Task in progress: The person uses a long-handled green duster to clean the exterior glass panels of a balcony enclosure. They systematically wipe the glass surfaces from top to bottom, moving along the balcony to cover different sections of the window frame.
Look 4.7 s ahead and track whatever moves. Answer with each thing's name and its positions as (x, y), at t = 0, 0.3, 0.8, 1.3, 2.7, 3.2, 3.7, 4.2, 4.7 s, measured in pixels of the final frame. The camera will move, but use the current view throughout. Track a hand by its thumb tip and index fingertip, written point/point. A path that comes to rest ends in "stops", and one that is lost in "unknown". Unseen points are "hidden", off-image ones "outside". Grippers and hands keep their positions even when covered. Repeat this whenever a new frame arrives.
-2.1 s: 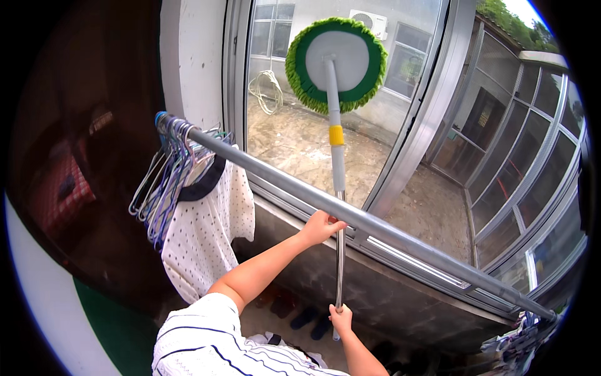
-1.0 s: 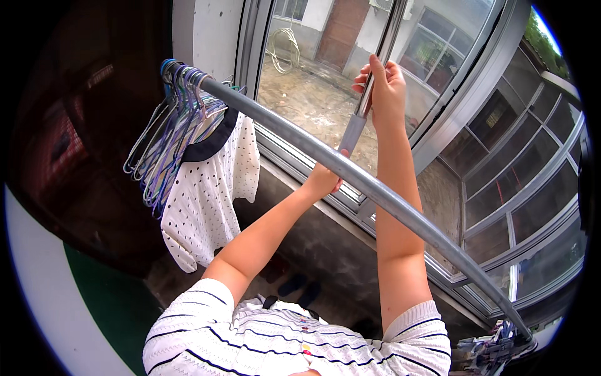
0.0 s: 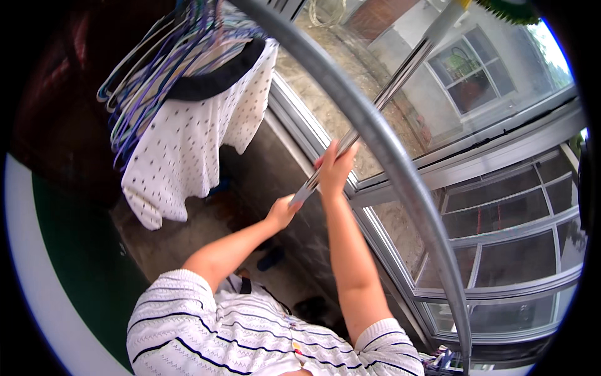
long-handled green duster: (413, 61) (380, 30) (336, 98) (314, 67) (327, 312) (343, 326) (413, 328) (355, 272) (303, 278)
left hand: (301, 203)/(294, 208) (326, 155)/(313, 181) (286, 257)/(285, 269) (287, 239)/(287, 254) outside outside (330, 366)/(321, 366) (305, 356)/(299, 357) outside
right hand: (333, 144)/(337, 145) (353, 53)/(355, 65) (289, 204)/(295, 205) (286, 175)/(294, 175) (292, 318)/(295, 321) (307, 337)/(305, 338) (381, 295)/(373, 296) (314, 295)/(313, 296) (273, 325)/(272, 325)

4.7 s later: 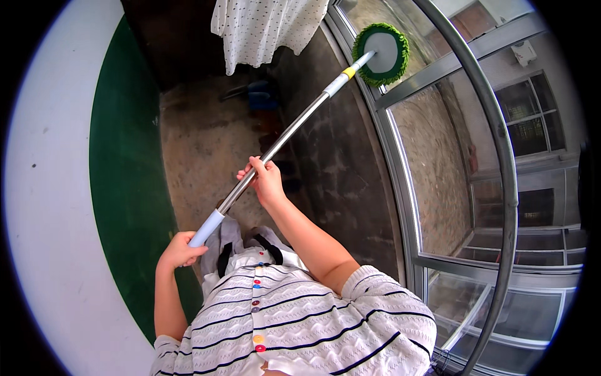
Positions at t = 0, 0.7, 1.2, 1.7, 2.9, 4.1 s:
long-handled green duster: (310, 111) (370, 34) outside (349, 30) (377, 85) outside
left hand: (207, 251)/(201, 249) (246, 201)/(238, 194) (346, 96)/(336, 94) (306, 167)/(298, 167) (234, 267)/(227, 263) (361, 45)/(353, 47)
right hand: (253, 158)/(252, 163) (322, 69)/(316, 76) outside (327, 61)/(326, 69) (299, 164)/(294, 156) outside

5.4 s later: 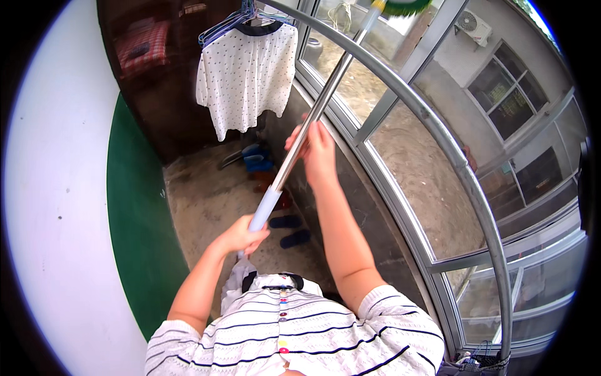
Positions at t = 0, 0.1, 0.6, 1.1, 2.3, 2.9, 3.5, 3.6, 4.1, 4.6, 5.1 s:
long-handled green duster: (338, 75) (348, 54) (375, 27) (368, 80) (287, 128) (296, 113) (307, 116) (306, 114) (313, 102) (335, 94) (377, 119)
left hand: (269, 234)/(261, 235) (284, 203)/(275, 203) (327, 147)/(324, 146) (293, 205)/(295, 200) (261, 219)/(266, 232) (301, 205)/(296, 222) (300, 111)/(301, 127) (306, 102)/(308, 120) (320, 102)/(315, 108) (346, 97)/(341, 103) (376, 132)/(373, 134)
right hand: (311, 124)/(304, 117) (324, 87)/(321, 88) (348, 62)/(357, 51) (313, 142)/(323, 128) (278, 213)/(266, 213) (283, 214)/(292, 212) (304, 215)/(307, 210) (304, 216)/(307, 212) (322, 221)/(330, 224) (321, 252)/(328, 257) (303, 260)/(302, 267)

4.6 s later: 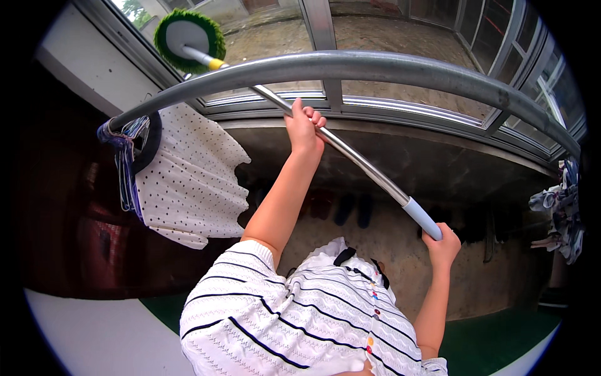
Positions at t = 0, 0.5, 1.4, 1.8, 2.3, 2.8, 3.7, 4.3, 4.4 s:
long-handled green duster: (286, 107) (343, 83) (268, 118) (294, 70) (340, 136) (271, 102) (350, 121) (283, 143) (277, 139)
left hand: (297, 98)/(300, 107) (372, 102)/(367, 105) (260, 107)/(270, 113) (307, 64)/(317, 84) (384, 176)/(373, 169) (289, 100)/(286, 100) (383, 164)/(370, 148) (315, 159)/(310, 159) (308, 152)/(303, 152)
right hand: (426, 232)/(434, 229) (411, 242)/(415, 246) (401, 218)/(408, 214) (399, 226)/(405, 225) (422, 281)/(429, 278) (400, 200)/(407, 193) (409, 252)/(415, 253) (392, 248)/(398, 243) (388, 243)/(394, 238)

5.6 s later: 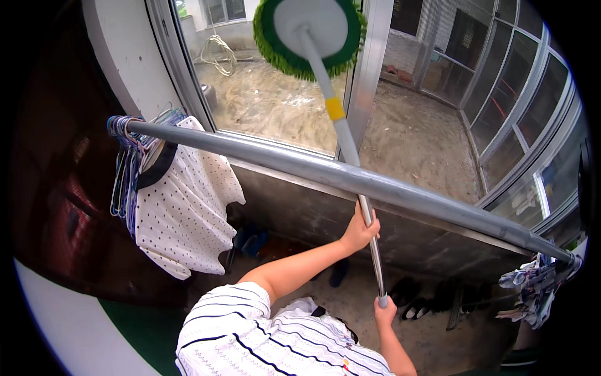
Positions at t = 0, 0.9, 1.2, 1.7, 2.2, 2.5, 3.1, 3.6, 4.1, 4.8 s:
long-handled green duster: (357, 174) (305, 212) (262, 170) (251, 63) (342, 87) (348, 170) (334, 230) (330, 233) (344, 260) (315, 230)
left hand: (379, 219)/(374, 210) (328, 230)/(322, 227) (286, 187)/(281, 185) (278, 89)/(270, 84) (353, 135)/(343, 124) (366, 220)/(357, 212) (358, 255)/(354, 255) (306, 197)/(306, 199) (331, 224)/(322, 212) (316, 237)/(312, 226)
right hand: (377, 298)/(382, 301) (381, 313)/(385, 310) (350, 284)/(356, 279) (326, 228)/(334, 226) (344, 251)/(348, 255) (360, 302)/(363, 304) (390, 335)/(395, 334) (384, 335)/(389, 335) (387, 344)/(393, 339) (309, 219)/(315, 211)

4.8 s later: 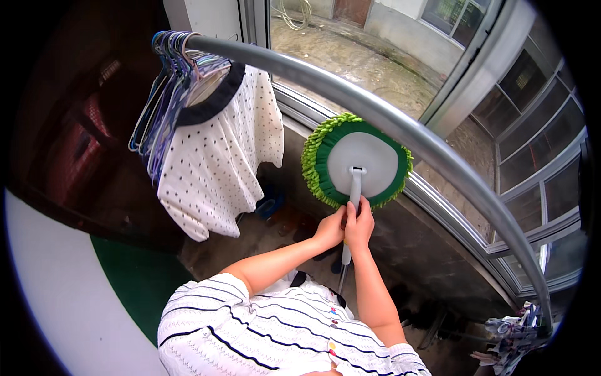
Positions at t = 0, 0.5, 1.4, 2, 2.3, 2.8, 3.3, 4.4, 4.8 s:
long-handled green duster: (352, 216) (353, 176) (345, 197) (342, 189) (344, 185) (346, 185) (355, 191) (328, 108) (357, 108)
aluminium-framed sliding glass window: (366, 52) (366, 52) (370, 49) (417, 73) (436, 88) (442, 102) (449, 114) (487, 96) (487, 96)
left hand: (350, 223)/(349, 211) (310, 75)/(306, 69) (280, 39)/(271, 42) (331, 62)/(318, 56) (342, 73)/(336, 65) (352, 87)/(355, 75) (365, 100)/(367, 79) (330, 120)/(329, 121) (352, 74)/(356, 83)
right hand: (351, 203)/(358, 197) (347, 191)/(355, 183) (341, 202)/(349, 197) (334, 210)/(340, 208) (329, 208)/(339, 206) (323, 209)/(333, 208) (326, 217)/(336, 217) (324, 166)/(345, 149) (357, 276)/(369, 274)

